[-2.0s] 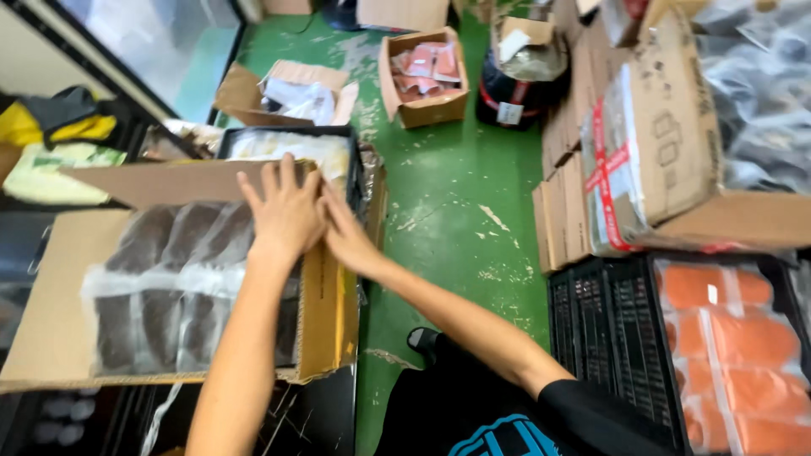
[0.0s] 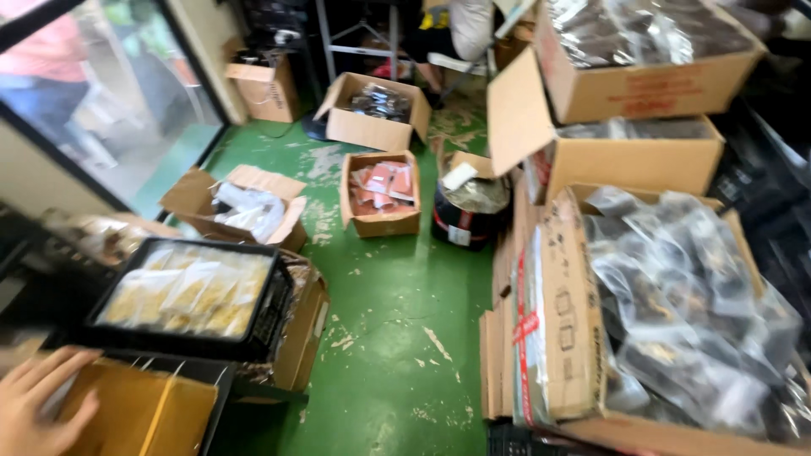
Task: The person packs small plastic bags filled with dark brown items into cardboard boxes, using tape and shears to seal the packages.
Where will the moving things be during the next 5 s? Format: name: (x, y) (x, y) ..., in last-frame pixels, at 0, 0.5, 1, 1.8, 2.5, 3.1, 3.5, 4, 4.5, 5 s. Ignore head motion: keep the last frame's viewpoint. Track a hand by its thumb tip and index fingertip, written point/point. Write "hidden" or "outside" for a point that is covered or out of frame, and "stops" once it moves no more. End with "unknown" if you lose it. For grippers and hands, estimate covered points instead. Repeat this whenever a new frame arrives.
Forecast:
cardboard box of neatly packed brown pouches: (127, 412) outside outside outside stops
left hand: (99, 384)/(96, 352) (241, 325)/(236, 304) (141, 411)/(143, 383) outside outside outside unknown

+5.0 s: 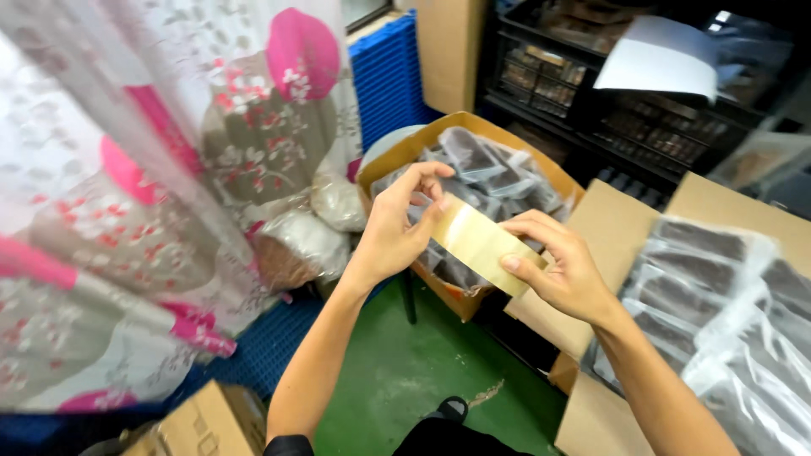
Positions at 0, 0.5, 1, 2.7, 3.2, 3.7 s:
roll of clear packing tape: (487, 246) (560, 266) (663, 261) hidden hidden (657, 358)
left hand: (449, 204)/(449, 177) (544, 215)/(547, 209) (590, 208)/(600, 213) (467, 190)/(460, 193) unknown
right hand: (500, 261)/(495, 232) (564, 270)/(568, 264) (638, 276)/(669, 260) unknown

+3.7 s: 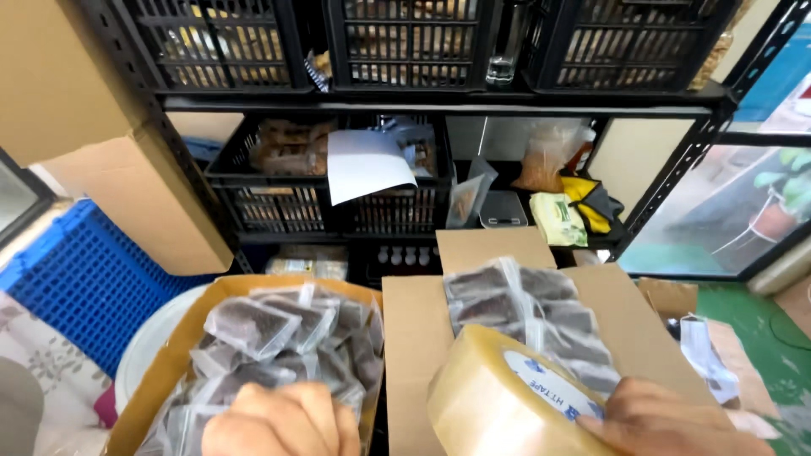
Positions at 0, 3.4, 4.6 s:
roll of clear packing tape: (520, 399) (547, 376) (331, 301)
left hand: (269, 452)/outside (365, 312)/(362, 305) (198, 245)/(190, 240)
right hand: (594, 421)/(598, 408) (603, 400)/(583, 355) (339, 265)/(337, 279)

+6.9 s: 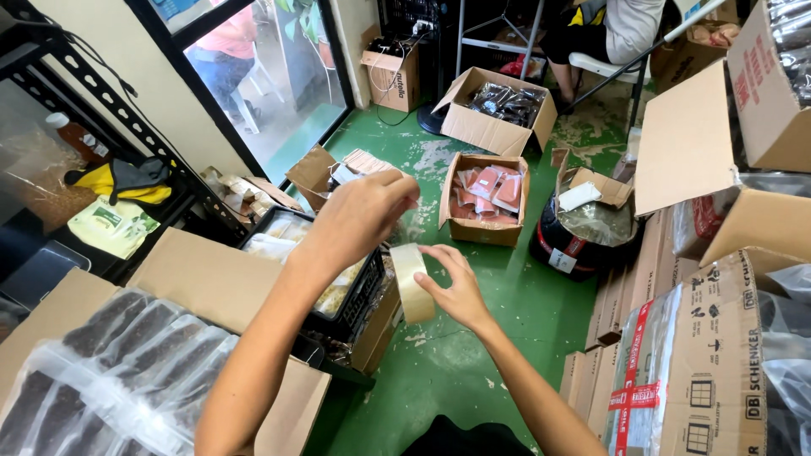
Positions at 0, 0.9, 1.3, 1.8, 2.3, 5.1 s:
roll of clear packing tape: (412, 284) (431, 295) (424, 285) (426, 307) (435, 294) (450, 31)
left hand: (405, 202)/(407, 205) (423, 209)/(421, 208) (414, 207)/(412, 209) (414, 220)/(413, 224) (426, 216)/(423, 214) (436, 12)/(435, 12)
right hand: (413, 275)/(417, 246) (422, 307)/(455, 258) (419, 325)/(445, 273) (421, 336)/(440, 289) (437, 318)/(456, 268) outside/(555, 7)

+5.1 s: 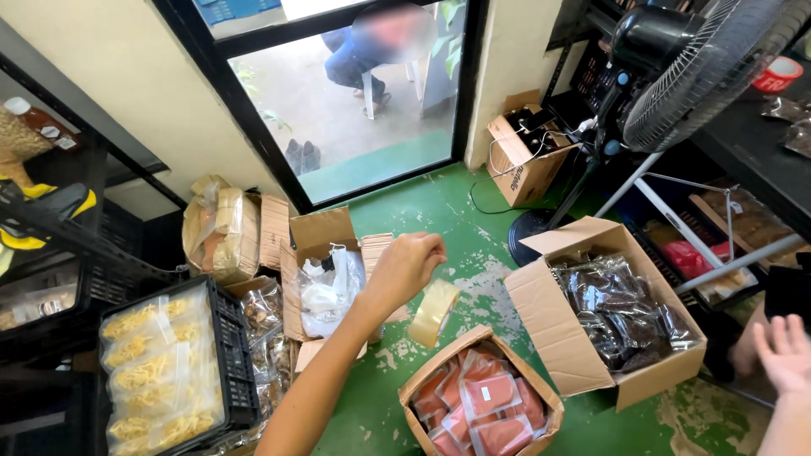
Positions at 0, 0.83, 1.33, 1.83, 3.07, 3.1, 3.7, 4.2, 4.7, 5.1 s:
roll of clear packing tape: (433, 313) (425, 310) (439, 311) (314, 323) outside outside outside outside outside outside
left hand: (441, 260)/(439, 259) (436, 264)/(434, 263) (431, 261)/(427, 264) (266, 276)/(263, 288) outside outside outside outside outside outside

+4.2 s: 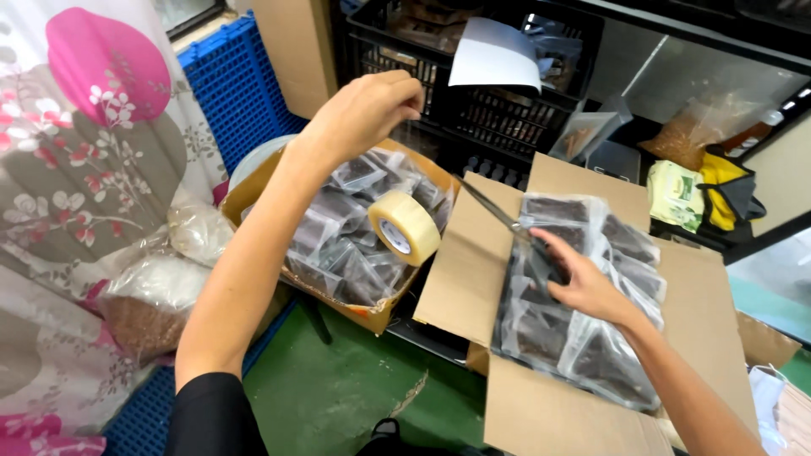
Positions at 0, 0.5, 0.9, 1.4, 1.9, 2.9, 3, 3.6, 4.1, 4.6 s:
roll of clear packing tape: (404, 228) (393, 233) (375, 258) (387, 243) stops
gray-handled scissors: (520, 233) (456, 207) (429, 215) (406, 198) (380, 218) (391, 212) stops
strip of clear tape: hidden hidden (383, 161) (388, 131) (358, 297) (465, 374) (456, 379) (462, 314) (478, 340) (495, 342)
left hand: (413, 109)/(409, 111) (432, 138)/(422, 133) (387, 116)/(386, 114) (392, 89)/(391, 95) (390, 317)/(382, 306) (469, 393)/(471, 374) (451, 390)/(462, 375) (496, 345)/(471, 304) (467, 364)/(464, 344) (490, 401)/(490, 385)
right hand: (540, 285)/(530, 231) (484, 266)/(466, 199) (466, 256)/(438, 209) (421, 224)/(412, 205) (380, 285)/(382, 262) (507, 370)/(509, 294) (510, 364)/(509, 291) (504, 338)/(500, 302) (505, 332)/(499, 318) (509, 332)/(496, 322)

